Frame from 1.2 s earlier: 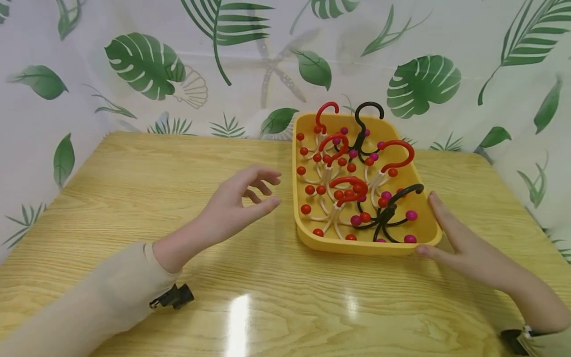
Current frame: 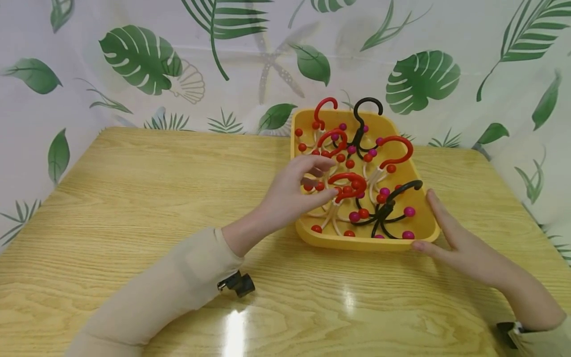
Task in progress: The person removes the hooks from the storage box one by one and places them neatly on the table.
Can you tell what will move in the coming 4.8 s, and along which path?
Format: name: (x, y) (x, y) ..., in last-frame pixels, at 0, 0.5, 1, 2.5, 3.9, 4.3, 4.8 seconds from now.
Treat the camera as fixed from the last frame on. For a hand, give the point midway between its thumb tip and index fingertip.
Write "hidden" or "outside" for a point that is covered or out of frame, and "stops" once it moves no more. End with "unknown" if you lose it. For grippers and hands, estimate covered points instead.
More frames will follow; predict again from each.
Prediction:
white multi-prong hanger with red hook: (335, 205) (335, 205) (336, 206) (327, 175) (239, 133) (223, 128) (213, 122)
left hand: (341, 178) (354, 176) (358, 177) (351, 133) (251, 101) (235, 97) (225, 92)

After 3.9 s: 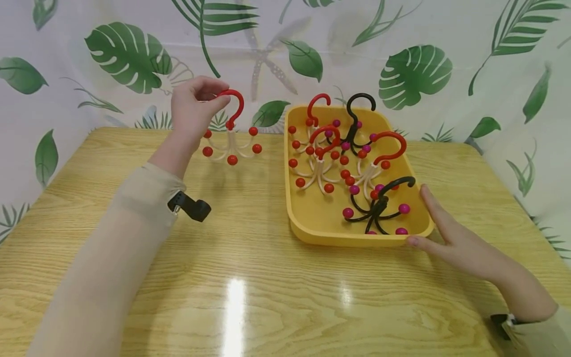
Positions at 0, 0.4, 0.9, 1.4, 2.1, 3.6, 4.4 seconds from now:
white multi-prong hanger with red hook: (230, 131) (214, 126) (204, 120) (202, 125) hidden (203, 126) (203, 126)
left hand: (243, 98) (227, 95) (216, 90) (211, 96) (257, 88) (377, 159) (397, 185)

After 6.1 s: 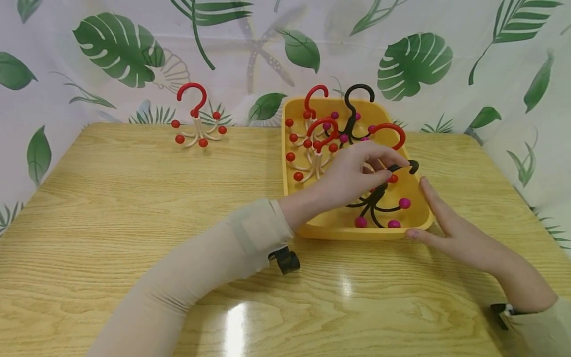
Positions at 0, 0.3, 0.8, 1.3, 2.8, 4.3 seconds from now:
black multi-prong hanger with pink beads: (378, 192) (379, 188) (369, 173) (335, 148) (250, 110) (258, 123)
left hand: (397, 170) (400, 160) (390, 136) (353, 107) (256, 75) (265, 103)

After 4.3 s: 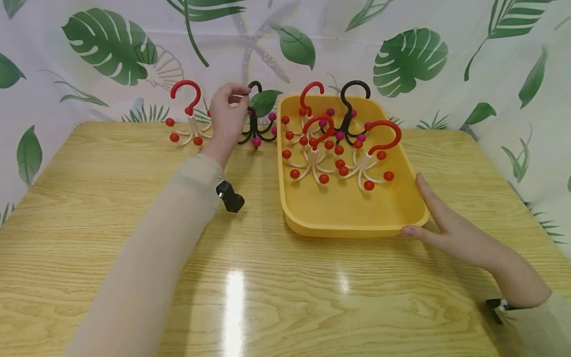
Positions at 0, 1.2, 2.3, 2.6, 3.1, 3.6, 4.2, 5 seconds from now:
white multi-prong hanger with red hook: (313, 153) (313, 153) (313, 153) (312, 153) (314, 148) (306, 131) (250, 132) (195, 155)
left hand: (261, 101) (256, 98) (331, 121) (328, 125) (329, 120) (320, 92) (264, 90) (205, 115)

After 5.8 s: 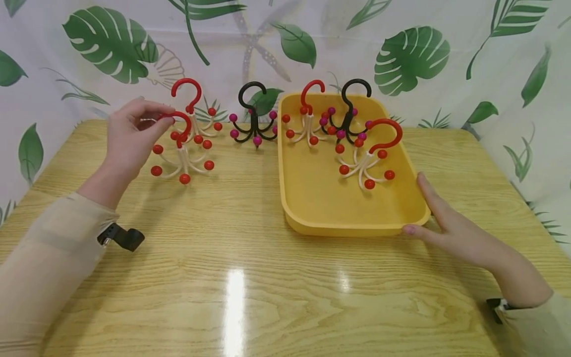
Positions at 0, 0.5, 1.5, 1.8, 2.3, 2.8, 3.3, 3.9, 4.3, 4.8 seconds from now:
left hand: (192, 118) (193, 119) (191, 121) (191, 118) (202, 98) (261, 96) (340, 103) (388, 109) (384, 125) (384, 136)

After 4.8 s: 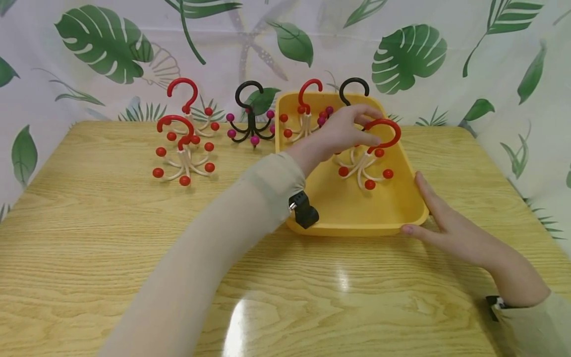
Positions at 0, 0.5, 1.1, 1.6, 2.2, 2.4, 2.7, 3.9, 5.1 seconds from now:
white multi-prong hanger with red hook: (366, 159) (362, 164) (375, 154) (337, 157) (253, 152) (243, 154) (236, 155) (250, 158) (249, 160)
left hand: (382, 135) (380, 140) (400, 121) (363, 110) (274, 110) (261, 114) (254, 119) (262, 126) (254, 134)

